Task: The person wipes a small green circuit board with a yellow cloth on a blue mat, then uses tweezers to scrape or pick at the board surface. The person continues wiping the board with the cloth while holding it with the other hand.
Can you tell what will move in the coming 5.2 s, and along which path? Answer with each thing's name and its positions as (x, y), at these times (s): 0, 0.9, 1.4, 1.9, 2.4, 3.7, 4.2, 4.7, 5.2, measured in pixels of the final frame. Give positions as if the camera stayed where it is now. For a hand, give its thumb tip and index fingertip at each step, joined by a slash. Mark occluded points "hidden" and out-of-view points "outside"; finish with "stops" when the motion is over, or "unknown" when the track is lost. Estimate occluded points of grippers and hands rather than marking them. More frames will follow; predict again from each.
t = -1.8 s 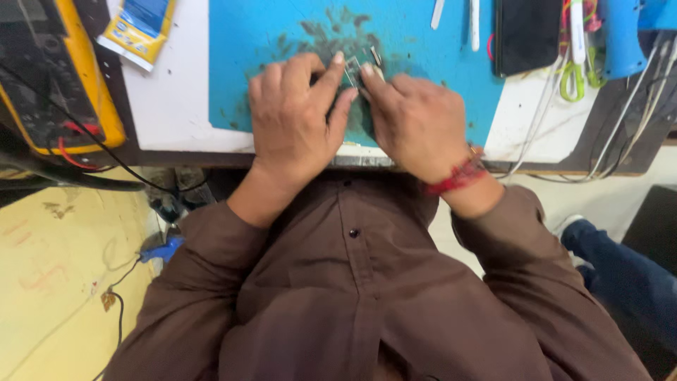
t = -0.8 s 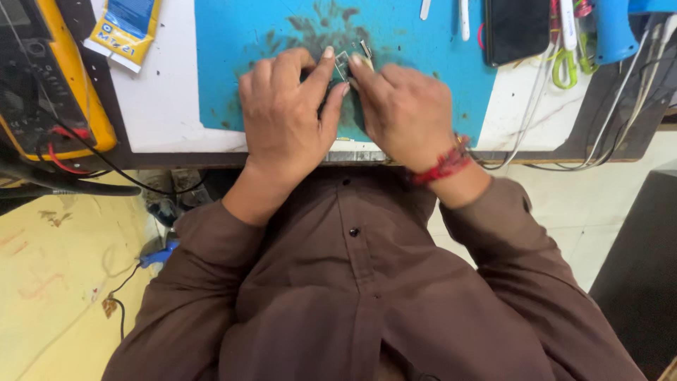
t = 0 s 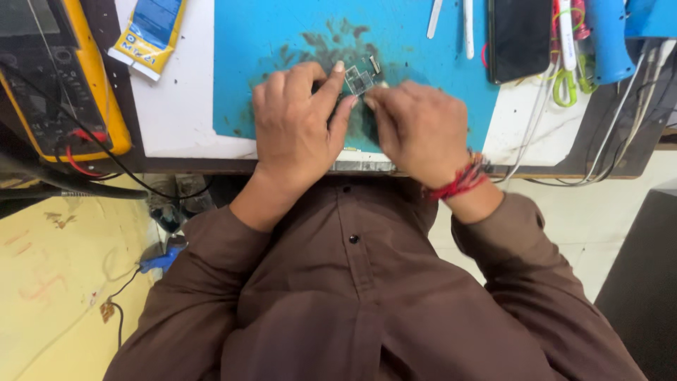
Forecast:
yellow cloth: (381, 87) (379, 91) (447, 111) (442, 99) hidden (404, 64) (404, 85) (371, 83) (375, 80)
left hand: (352, 97)/(342, 62) (352, 102)/(341, 70) (355, 105)/(339, 67) (352, 106)/(344, 72) stops
right hand: (366, 90)/(367, 83) (372, 108)/(371, 94) (421, 98)/(432, 98) (417, 84)/(423, 86) (372, 76)/(376, 71) (397, 63)/(405, 65) (380, 77)/(387, 72) (361, 82)/(364, 73) (365, 81)/(366, 71)

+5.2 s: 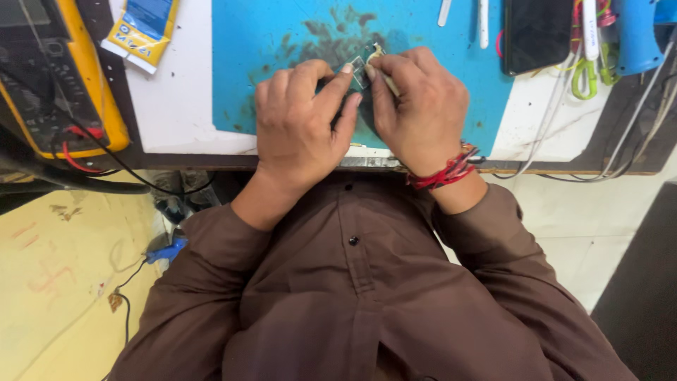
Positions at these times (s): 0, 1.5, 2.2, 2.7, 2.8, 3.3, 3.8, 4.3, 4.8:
yellow cloth: (383, 74) (406, 97) (397, 84) (376, 78) (376, 73) (366, 67) (361, 64) (370, 81) (394, 77)
right hand: (373, 75)/(374, 65) (388, 97)/(397, 90) (381, 84)/(392, 77) (378, 84)/(374, 66) (378, 83)/(373, 64) (374, 76)/(365, 62) (379, 80)/(366, 64) (379, 83)/(362, 68) (389, 76)/(386, 61)

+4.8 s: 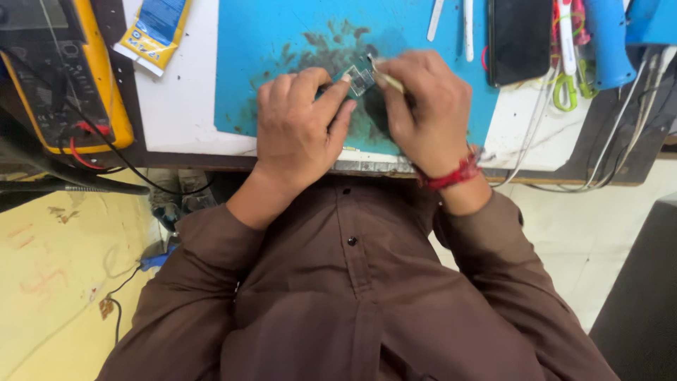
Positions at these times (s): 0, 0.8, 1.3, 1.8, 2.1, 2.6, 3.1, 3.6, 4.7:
small green circuit board: (354, 81) (353, 57) (360, 61) (360, 68) (362, 64) (365, 67) (367, 66) stops
yellow cloth: (389, 80) (392, 108) (371, 101) (366, 86) (367, 79) (375, 84) hidden hidden hidden
left hand: (351, 104)/(347, 80) (353, 94)/(329, 52) (349, 108)/(346, 47) (348, 113)/(351, 58) (350, 111)/(352, 55) (356, 111)/(357, 56) stops
right hand: (384, 79)/(382, 65) (388, 108)/(382, 95) (380, 107)/(367, 90) (378, 105)/(368, 90) (382, 101)/(371, 88) (387, 97)/(374, 84) (392, 92)/(375, 77) (386, 100)/(371, 84) (381, 110)/(363, 94)

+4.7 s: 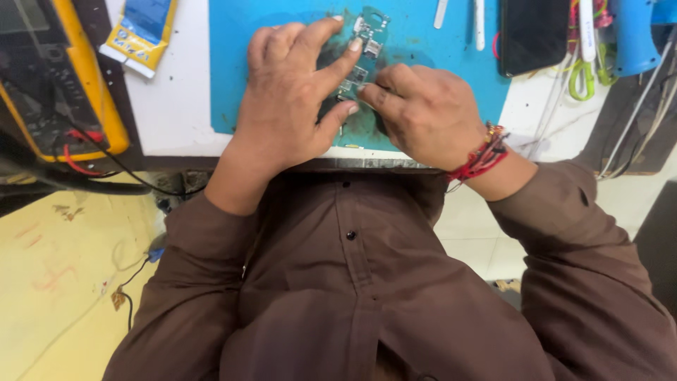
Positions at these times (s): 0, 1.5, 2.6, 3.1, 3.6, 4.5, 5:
yellow cloth: hidden (381, 97) (422, 27) stops
metal tweezers: (440, 12) (440, 12) (440, 12) hidden hidden (423, 80) (410, 91)
left hand: (347, 109)/(350, 55) (351, 111)/(349, 54) (355, 105)/(348, 65) (353, 101)/(346, 64) (353, 95)/(340, 39) (356, 99)/(348, 91) (359, 108)/(334, 104)
right hand: (377, 106)/(357, 91) (393, 106)/(383, 85) (481, 44)/(501, 29) unknown

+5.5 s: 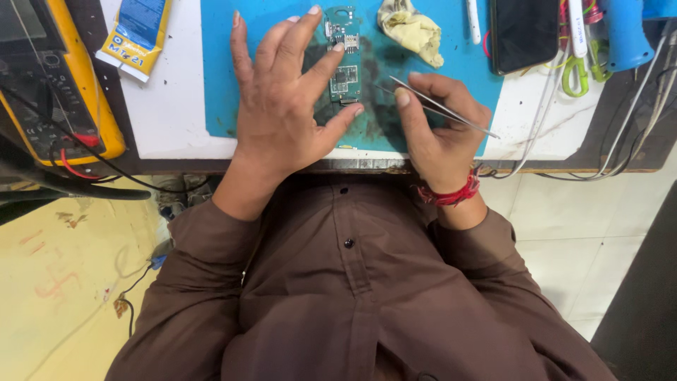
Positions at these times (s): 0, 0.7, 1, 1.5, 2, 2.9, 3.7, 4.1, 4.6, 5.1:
metal tweezers: (442, 108) (416, 108) (413, 108) (411, 107) (412, 109) (409, 113) (409, 114) (424, 108) (433, 97) (409, 108)
left hand: (351, 109)/(331, 56) (353, 106)/(336, 56) (355, 105)/(338, 55) (354, 104)/(335, 57) (351, 106)/(336, 57) (351, 105)/(337, 56) (351, 105)/(336, 57) (359, 111)/(336, 91) (363, 105)/(323, 47) (334, 97)/(324, 45)
right hand: (401, 87)/(411, 77) (381, 93)/(388, 83) (377, 94)/(385, 84) (375, 96)/(383, 84) (375, 97)/(383, 84) (370, 97)/(378, 84) (375, 97)/(380, 86) (387, 104)/(402, 92) (404, 90)/(416, 69) (375, 98)/(383, 83)

